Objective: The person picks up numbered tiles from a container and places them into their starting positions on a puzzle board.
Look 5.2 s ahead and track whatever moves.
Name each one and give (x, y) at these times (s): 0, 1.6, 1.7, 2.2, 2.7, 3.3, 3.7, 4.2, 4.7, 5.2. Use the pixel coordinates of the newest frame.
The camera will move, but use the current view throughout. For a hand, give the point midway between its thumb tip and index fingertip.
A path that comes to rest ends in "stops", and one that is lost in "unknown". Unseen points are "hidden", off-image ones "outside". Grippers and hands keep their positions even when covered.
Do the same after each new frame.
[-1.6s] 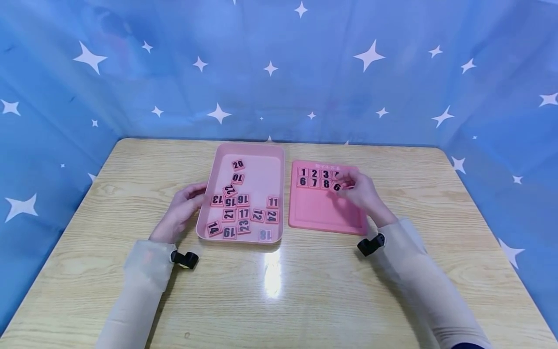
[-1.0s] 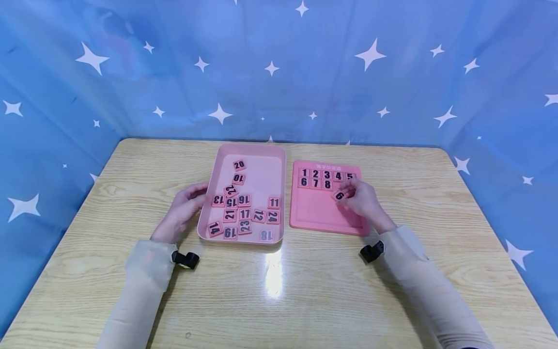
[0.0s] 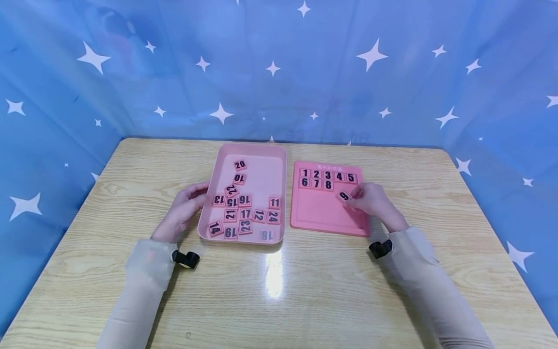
pink tile number 9: (344, 196) hidden hidden (340, 185) stops
pink tile number 10: (240, 177) (240, 177) (240, 177) (240, 177) (237, 177) (238, 176) (249, 165) (305, 178) (337, 201) (342, 205)
right hand: (355, 202) (318, 166) (302, 163) (252, 168) (246, 178) (246, 178) (257, 166) (312, 179) (344, 201) (348, 207)

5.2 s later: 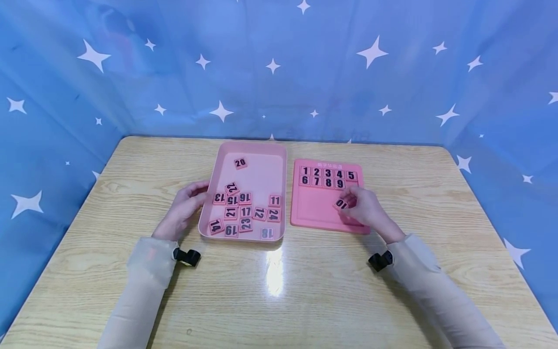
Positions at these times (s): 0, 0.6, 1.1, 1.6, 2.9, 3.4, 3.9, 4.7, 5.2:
pink tile number 10: (342, 204) (344, 205) (346, 207) (351, 203) (352, 189) stops
right hand: (348, 205) (353, 207) (354, 208) (361, 204) (364, 189) (365, 192) (363, 183) (276, 187) (275, 195)

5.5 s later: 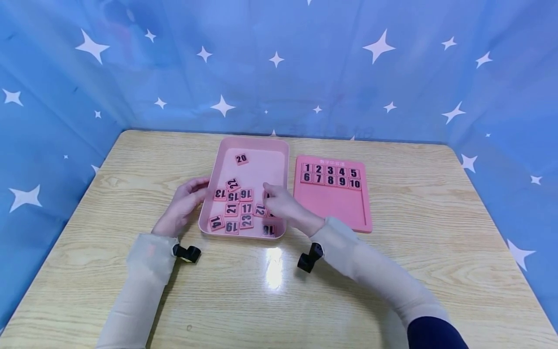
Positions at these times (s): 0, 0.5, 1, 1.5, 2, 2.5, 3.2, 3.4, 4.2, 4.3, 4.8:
pink tile number 11: (267, 195) (259, 189) (258, 189) (257, 189) (257, 187) (265, 177) (308, 190) stops
right hand: (269, 191) (264, 174) (267, 178) (268, 188) (267, 189) (273, 178) (317, 192) (316, 192) (290, 167) (280, 166) (259, 179)

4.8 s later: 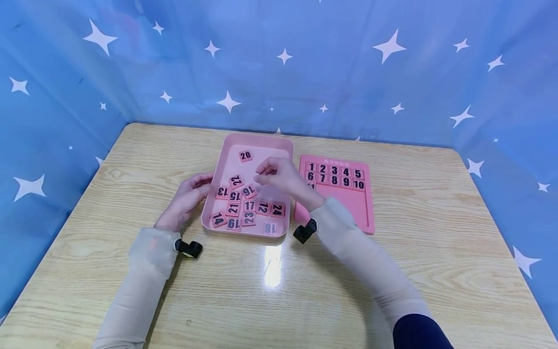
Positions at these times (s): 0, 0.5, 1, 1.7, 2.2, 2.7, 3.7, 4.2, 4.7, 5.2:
pink tile number 12: (263, 207) (263, 207) (263, 206) (264, 197) (296, 191) (326, 192) (332, 198) (330, 196) (326, 193) (323, 188)
right hand: (263, 177) (267, 202) (270, 209) (265, 199) (298, 191) (331, 193) (341, 202) (339, 201) (335, 196) (333, 193)

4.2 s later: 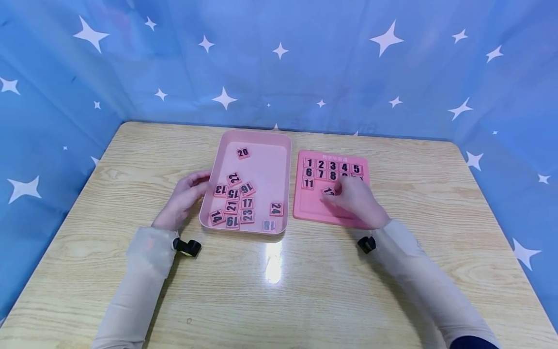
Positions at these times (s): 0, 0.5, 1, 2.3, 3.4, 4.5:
right hand: (337, 197) (334, 192) (332, 189) (248, 172) (228, 187) (225, 187)

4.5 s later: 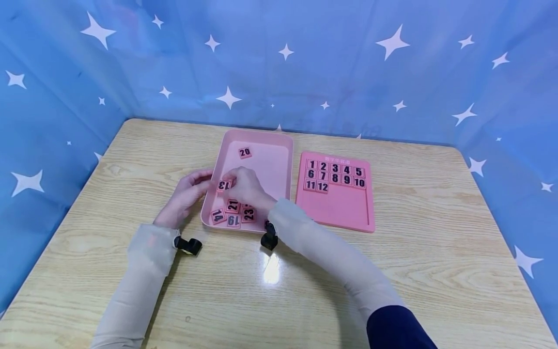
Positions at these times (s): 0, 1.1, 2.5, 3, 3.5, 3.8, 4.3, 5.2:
pink tile number 13: (225, 185) (311, 182) (345, 198) (342, 194) (337, 189) stops
right hand: (228, 186) (319, 185) (353, 201) (351, 201) (349, 197) (348, 197) (339, 175) (233, 199)

